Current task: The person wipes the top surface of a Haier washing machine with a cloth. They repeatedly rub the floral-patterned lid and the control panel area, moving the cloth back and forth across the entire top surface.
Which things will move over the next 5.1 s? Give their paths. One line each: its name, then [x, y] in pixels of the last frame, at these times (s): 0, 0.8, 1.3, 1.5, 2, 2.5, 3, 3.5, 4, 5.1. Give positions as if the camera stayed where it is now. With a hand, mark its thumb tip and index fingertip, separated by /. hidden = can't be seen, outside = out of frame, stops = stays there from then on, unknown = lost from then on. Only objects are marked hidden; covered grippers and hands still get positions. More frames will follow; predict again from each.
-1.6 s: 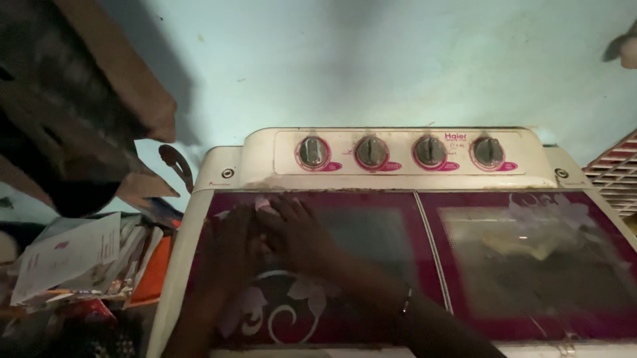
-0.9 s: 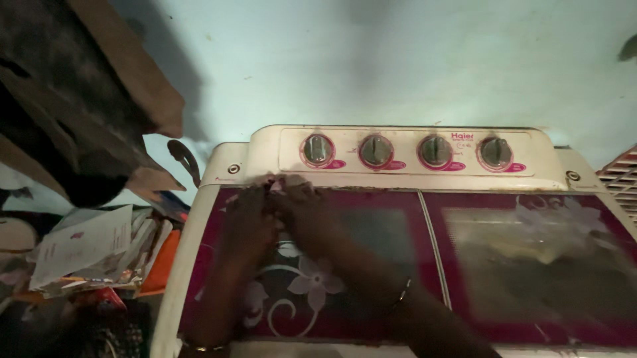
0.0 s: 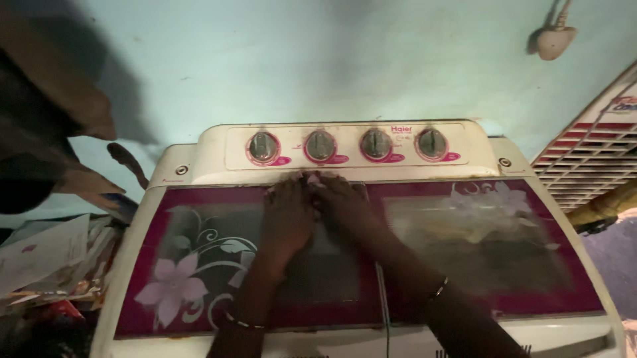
small pink cloth: [314, 187] [347, 201] [343, 229] [326, 231] [256, 247] [195, 278] [252, 297] [319, 296] [354, 277] [361, 189]
left hand: [311, 207]/[301, 181] [342, 223]/[339, 191] [328, 254]/[330, 218] [311, 256]/[315, 222] [251, 283]/[243, 242] [197, 306]/[182, 269] [250, 322]/[245, 284] [314, 317]/[307, 283] [351, 313]/[335, 276] [365, 209]/[354, 182]
right hand: [318, 206]/[310, 190] [348, 226]/[348, 201] [342, 259]/[340, 234] [322, 277]/[323, 233] [253, 290]/[247, 246] [205, 323]/[184, 291] [259, 346]/[248, 313] [329, 336]/[321, 311] [370, 318]/[355, 286] [365, 209]/[360, 184]

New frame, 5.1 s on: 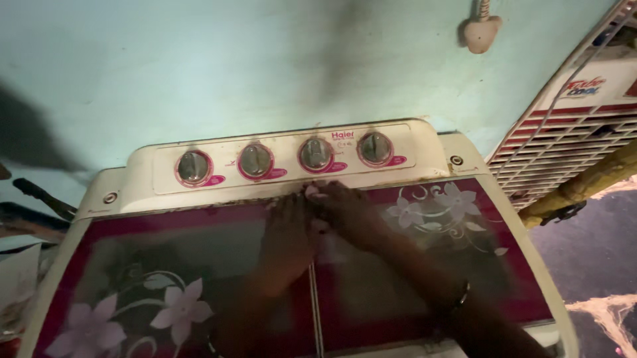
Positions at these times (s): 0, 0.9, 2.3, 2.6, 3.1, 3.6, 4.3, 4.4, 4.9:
small pink cloth: [313, 201] [404, 186] [461, 150] [456, 136] [458, 138] [476, 162] [508, 220] [512, 231] [514, 289]
left hand: [318, 222]/[304, 194] [409, 205]/[392, 175] [466, 178]/[452, 147] [456, 170]/[451, 140] [456, 168]/[451, 151] [471, 184]/[459, 161] [493, 241]/[491, 214] [501, 249]/[499, 223] [485, 317]/[491, 282]
right hand: [318, 222]/[311, 195] [408, 204]/[400, 182] [466, 164]/[460, 145] [462, 151]/[455, 134] [463, 154]/[457, 139] [475, 177]/[471, 159] [510, 243]/[514, 212] [516, 255]/[521, 223] [515, 325]/[516, 290]

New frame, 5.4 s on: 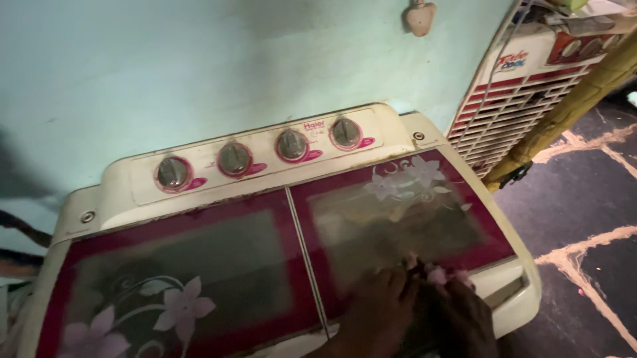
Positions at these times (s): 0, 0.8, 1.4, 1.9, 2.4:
small pink cloth: [435, 276] [354, 247] [335, 191] [334, 173] [313, 175]
left hand: [409, 308]/[413, 278] [347, 287]/[339, 252] [338, 221]/[327, 192] [333, 199]/[323, 173] [306, 205]/[304, 178]
right hand: [431, 310]/[428, 282] [368, 280]/[356, 256] [348, 211]/[341, 190] [341, 186]/[335, 167] [321, 192]/[313, 172]

